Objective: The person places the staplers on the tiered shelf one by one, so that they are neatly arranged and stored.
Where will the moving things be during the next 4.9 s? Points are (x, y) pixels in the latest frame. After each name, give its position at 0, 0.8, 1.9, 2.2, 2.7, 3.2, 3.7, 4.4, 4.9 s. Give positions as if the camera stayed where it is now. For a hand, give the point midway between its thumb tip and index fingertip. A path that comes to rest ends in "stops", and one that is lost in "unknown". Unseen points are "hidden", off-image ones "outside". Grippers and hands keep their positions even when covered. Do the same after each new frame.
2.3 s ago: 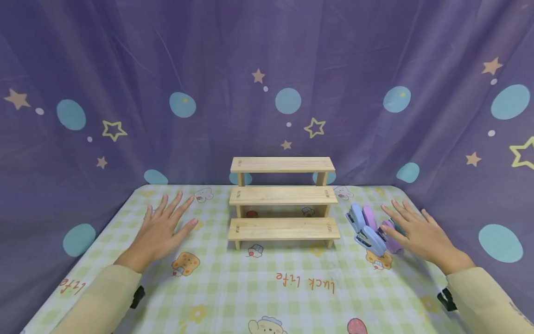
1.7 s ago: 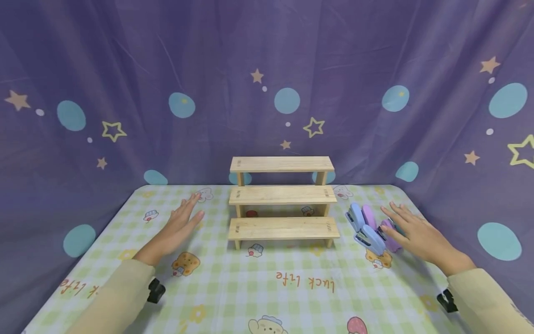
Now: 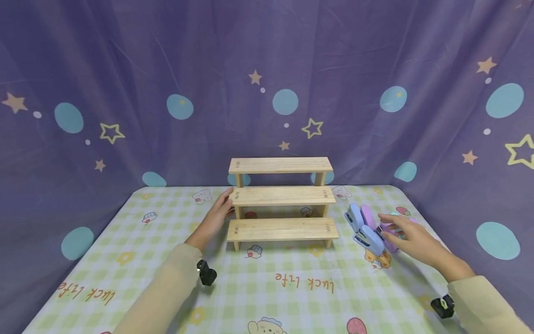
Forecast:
light blue stapler: (370, 240) (370, 240) (367, 240) (367, 241) (366, 233) (361, 214) (340, 200) (299, 182) (280, 165)
right hand: (373, 225) (368, 237) (363, 246) (364, 247) (364, 238) (357, 219) (337, 205) (296, 186) (275, 168)

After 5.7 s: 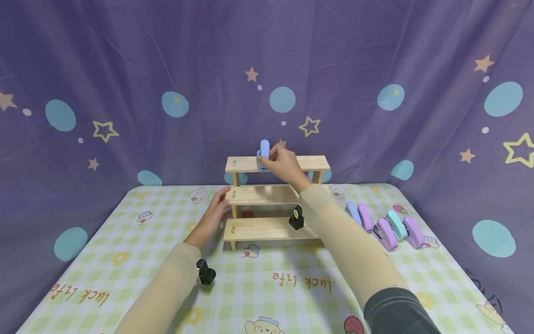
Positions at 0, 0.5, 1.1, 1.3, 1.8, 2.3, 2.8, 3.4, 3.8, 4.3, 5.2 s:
right hand: (258, 159) (257, 157) (256, 156) (256, 156) (256, 153) (266, 155) (277, 160) (303, 172) (325, 185) (354, 198) (386, 223)

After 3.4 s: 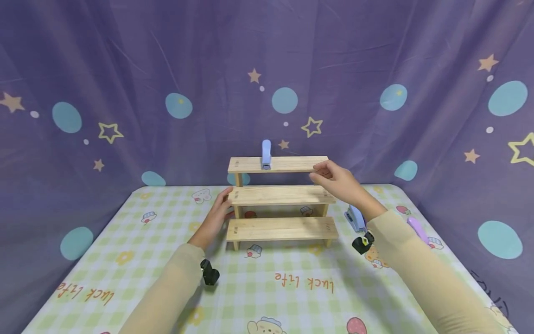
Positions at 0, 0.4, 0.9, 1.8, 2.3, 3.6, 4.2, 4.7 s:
purple stapler: (388, 235) (388, 235) (388, 235) (388, 235) (388, 235) (387, 236) (388, 231) (389, 215)
right hand: (306, 172) (327, 186) (357, 198) (389, 224) (387, 235) (385, 239) (386, 234) (387, 219)

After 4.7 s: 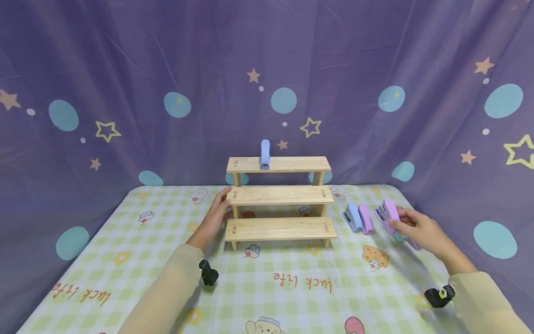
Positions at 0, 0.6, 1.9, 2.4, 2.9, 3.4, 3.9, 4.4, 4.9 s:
purple stapler: (388, 215) (372, 194) (321, 163) (304, 156) (294, 153) stops
right hand: (385, 219) (369, 201) (316, 168) (301, 162) (289, 158) (285, 158) stops

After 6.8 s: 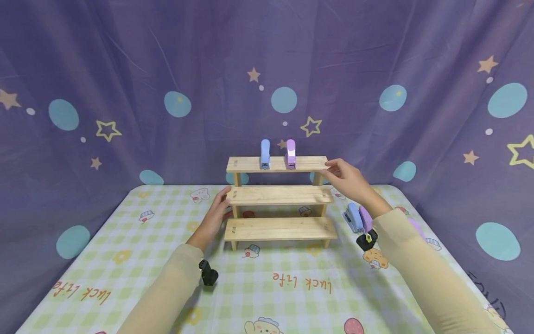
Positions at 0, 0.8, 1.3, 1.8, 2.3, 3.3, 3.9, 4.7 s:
right hand: (317, 168) (351, 186) (362, 199) (364, 212) (363, 219) (360, 223) (361, 223) (365, 220)

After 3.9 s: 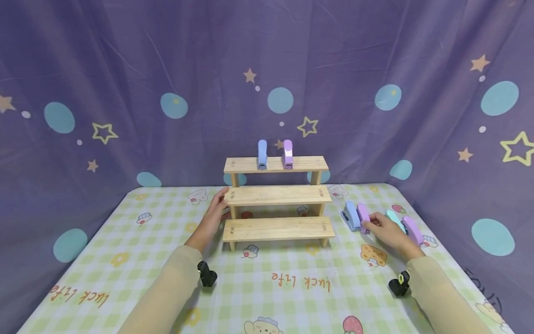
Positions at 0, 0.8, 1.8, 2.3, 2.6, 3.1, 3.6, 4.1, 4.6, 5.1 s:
purple stapler: (364, 217) (366, 213) (355, 194) (333, 189) (317, 188) (290, 187) (270, 187) (263, 187) stops
right hand: (358, 222) (362, 218) (351, 199) (331, 195) (315, 194) (288, 193) (267, 193) (258, 192) stops

